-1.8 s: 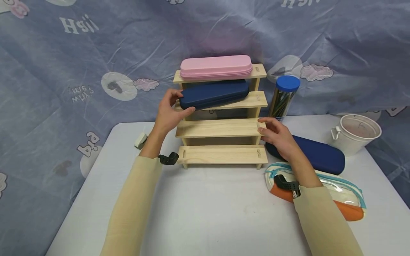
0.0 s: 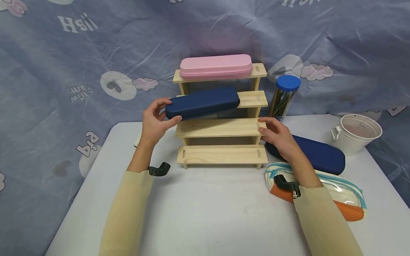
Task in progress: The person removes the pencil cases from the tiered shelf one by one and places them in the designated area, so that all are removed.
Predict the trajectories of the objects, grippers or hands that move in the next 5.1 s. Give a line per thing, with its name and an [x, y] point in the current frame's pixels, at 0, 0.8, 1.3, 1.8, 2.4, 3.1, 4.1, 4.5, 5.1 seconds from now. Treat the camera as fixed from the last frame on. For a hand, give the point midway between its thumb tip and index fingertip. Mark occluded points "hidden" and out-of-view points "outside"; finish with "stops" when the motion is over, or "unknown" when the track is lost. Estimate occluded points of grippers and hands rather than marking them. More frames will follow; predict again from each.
dark blue hard pencil case: [202, 104] [194, 110] [188, 114] [183, 117] [174, 121] [164, 125] [150, 132] [145, 135] [139, 142]
left hand: [180, 110] [171, 118] [165, 122] [159, 126] [151, 130] [142, 134] [130, 144] [125, 147] [121, 155]

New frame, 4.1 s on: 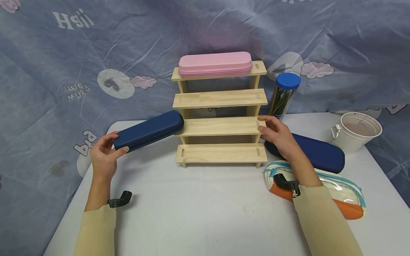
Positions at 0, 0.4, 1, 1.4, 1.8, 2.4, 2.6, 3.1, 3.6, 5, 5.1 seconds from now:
dark blue hard pencil case: [149, 131] [147, 134] [138, 141] [142, 147] [144, 150] stops
left hand: [128, 143] [123, 146] [119, 154] [123, 160] [123, 163] [124, 164] [121, 161] [118, 148] [130, 140] [153, 113] [155, 111]

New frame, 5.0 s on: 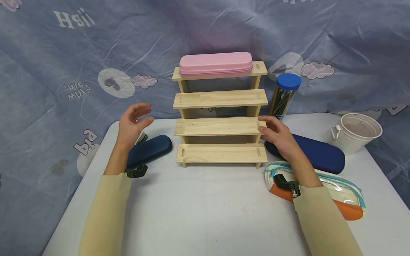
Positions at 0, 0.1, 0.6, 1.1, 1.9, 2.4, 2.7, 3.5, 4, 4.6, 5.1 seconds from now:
pink pencil case: [216, 64] [216, 64] [216, 64] [216, 64] [216, 64] [216, 64] [216, 64] [216, 65] [213, 67] [207, 72] [204, 78]
left hand: [154, 112] [156, 110] [159, 101] [163, 93] [171, 79] [180, 69] [187, 65] [192, 63] [189, 70] [184, 77] [179, 83]

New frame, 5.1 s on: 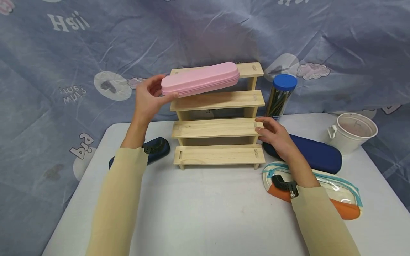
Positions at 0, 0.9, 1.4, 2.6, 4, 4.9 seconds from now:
pink pencil case: [200, 80] [200, 101] [200, 117] [199, 138] [190, 152] [181, 160]
left hand: [176, 85] [173, 106] [174, 119] [174, 138] [165, 153] [157, 163]

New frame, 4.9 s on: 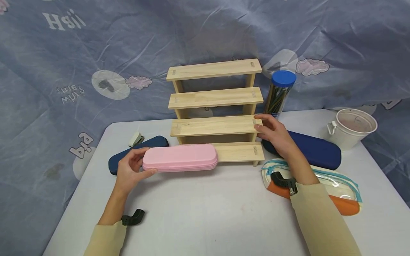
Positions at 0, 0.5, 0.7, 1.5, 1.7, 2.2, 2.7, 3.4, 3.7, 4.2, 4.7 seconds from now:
pink pencil case: [180, 158] [171, 162] [166, 164] [148, 166] [143, 166] [135, 167] [137, 171] [139, 174] stops
left hand: [156, 161] [147, 167] [141, 170] [123, 176] [119, 177] [110, 179] [112, 181] [119, 184] [121, 185] [122, 186] [111, 175]

